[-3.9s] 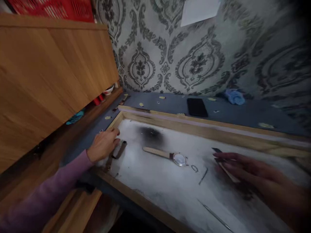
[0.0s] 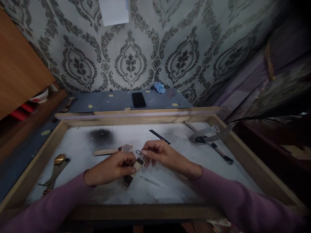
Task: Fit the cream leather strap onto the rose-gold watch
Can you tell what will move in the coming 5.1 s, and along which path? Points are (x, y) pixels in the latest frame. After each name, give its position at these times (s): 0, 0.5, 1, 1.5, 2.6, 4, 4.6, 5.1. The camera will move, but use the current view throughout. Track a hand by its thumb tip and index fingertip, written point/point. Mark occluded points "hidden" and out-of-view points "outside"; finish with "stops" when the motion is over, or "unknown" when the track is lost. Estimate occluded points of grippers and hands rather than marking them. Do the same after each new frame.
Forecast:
rose-gold watch case: (127, 149) (126, 149) (126, 149) (130, 151) (136, 145) (123, 136) (121, 134) (123, 140)
long cream leather strap: (105, 152) (105, 152) hidden hidden (128, 148) (113, 159) (112, 160) (110, 165)
short cream strap with buckle: (135, 170) (143, 157) (162, 162) (161, 164) (157, 166) hidden (155, 160) (143, 141)
left hand: (138, 170)/(133, 173) (141, 156)/(141, 157) (126, 151)/(123, 150) (129, 150)/(126, 154) (129, 149)/(131, 146) (125, 141)/(125, 140) (122, 141)/(123, 139) (128, 145)/(127, 141)
right hand: (140, 152)/(143, 157) (140, 154)/(139, 151) (161, 161)/(161, 163) (149, 155)/(150, 155) (140, 149)/(139, 144) (150, 177)/(155, 172) (159, 164)/(161, 164) (146, 142)/(146, 142)

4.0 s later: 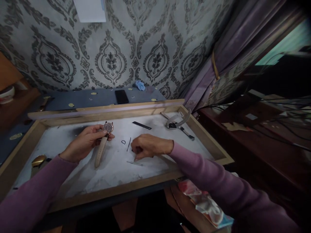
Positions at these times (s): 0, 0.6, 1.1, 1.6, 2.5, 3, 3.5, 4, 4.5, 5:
rose-gold watch case: (108, 127) (107, 126) (110, 131) (111, 131) (104, 134) (104, 135) (103, 134) (107, 135) (108, 135) (109, 128)
long cream leather strap: (101, 150) (99, 151) (100, 155) (107, 156) (124, 143) (125, 144) (122, 143) (118, 136) (119, 137) (111, 148)
short cream strap with buckle: hidden (139, 147) (128, 133) (130, 131) stops
silver spring bar tool: (136, 163) (136, 163) (136, 163) (135, 154) (134, 137) (124, 135) (118, 132) (122, 132) (122, 132) (119, 135)
left hand: (110, 130)/(111, 130) (108, 130)/(109, 130) (113, 134)/(112, 131) (118, 138)/(113, 132) (112, 137)/(110, 132) (114, 140)/(111, 135) (113, 137)/(110, 133) (115, 135)/(115, 136) (115, 135)/(112, 140) (115, 131)/(114, 133)
right hand: (135, 159)/(139, 154) (142, 148)/(143, 147) (130, 132)/(131, 132) (132, 164)/(136, 159) (131, 143)/(133, 141) (123, 135)/(123, 135) (116, 135)/(121, 135) (124, 133)/(125, 135) (124, 134)/(125, 136) (117, 141)/(121, 142)

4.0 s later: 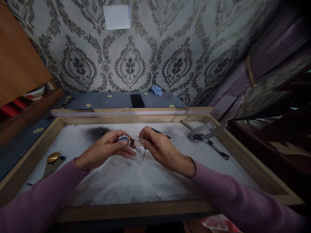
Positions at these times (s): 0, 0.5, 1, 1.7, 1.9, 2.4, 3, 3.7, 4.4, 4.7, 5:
rose-gold watch case: (124, 140) (125, 140) (126, 132) (131, 143) (129, 146) (125, 140) stops
long cream leather strap: (138, 144) (139, 143) (130, 157) (146, 170) (147, 166) (135, 151) stops
silver spring bar tool: (139, 138) (139, 139) (137, 142) (137, 139) (138, 140) (137, 145) stops
left hand: (132, 141)/(132, 142) (133, 141)/(128, 147) (132, 136)/(130, 139) (137, 149)/(136, 150) (136, 148)/(136, 154) (134, 139)/(131, 145) (134, 138)/(131, 142) (131, 136)/(128, 141) (129, 136)/(129, 141) stops
right hand: (142, 140)/(143, 143) (142, 141)/(143, 143) (133, 149)/(138, 150) (134, 142)/(137, 146) (135, 142)/(137, 147) (136, 147)/(135, 153) (136, 148)/(135, 154) (135, 147)/(131, 152) stops

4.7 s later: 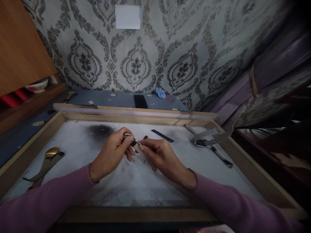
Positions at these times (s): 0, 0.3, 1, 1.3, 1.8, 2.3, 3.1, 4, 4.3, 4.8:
rose-gold watch case: (128, 137) (129, 137) (128, 136) (127, 136) (127, 136) (127, 136) (127, 136) (127, 137) (128, 139) (129, 145)
left hand: (134, 136)/(134, 141) (135, 136)/(135, 142) (135, 134)/(134, 140) (135, 134)/(134, 139) (136, 135)/(134, 140) (135, 134)/(134, 139) (135, 135)/(134, 139) (134, 135)/(134, 140) (136, 138)/(136, 142) (137, 142)/(130, 151)
right hand: (139, 147)/(133, 150) (140, 147)/(134, 153) (138, 144)/(131, 146) (138, 144)/(130, 146) (137, 144)/(131, 150) (138, 144)/(133, 151) (137, 144)/(133, 151) (137, 144)/(135, 153) (140, 144)/(139, 153) (142, 148)/(141, 157)

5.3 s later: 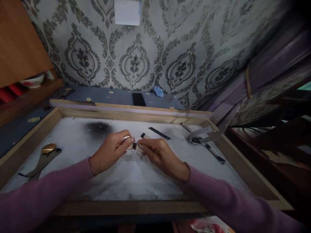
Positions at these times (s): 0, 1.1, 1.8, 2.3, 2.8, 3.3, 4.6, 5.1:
rose-gold watch case: (128, 142) (127, 143) (123, 143) hidden hidden hidden (121, 142) (125, 143)
left hand: (135, 138)/(128, 148) (130, 142)/(125, 150) (125, 143)/(123, 145) (124, 140)/(120, 135) (133, 147)/(131, 150) (132, 148)/(130, 149) (121, 143)/(119, 141) (127, 145)/(120, 149)
right hand: (138, 145)/(141, 156) (142, 142)/(143, 151) (140, 150)/(141, 154) (140, 145)/(138, 147) (139, 146)/(137, 149) (141, 140)/(136, 138) (135, 143)/(140, 145) (135, 144)/(137, 149)

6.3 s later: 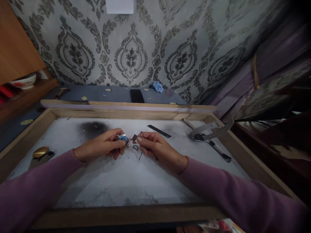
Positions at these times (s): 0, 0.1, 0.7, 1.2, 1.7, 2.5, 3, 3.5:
silver spring bar tool: (141, 136) (141, 137) (139, 140) (140, 142) (139, 143) (139, 139) (139, 139) (139, 143)
right hand: (135, 138)/(139, 146) (134, 139)/(140, 148) (133, 142)/(141, 153) (132, 144)/(135, 153) (131, 144)/(136, 154) (132, 142)/(140, 151) (132, 142)/(140, 152) (132, 144)/(135, 153)

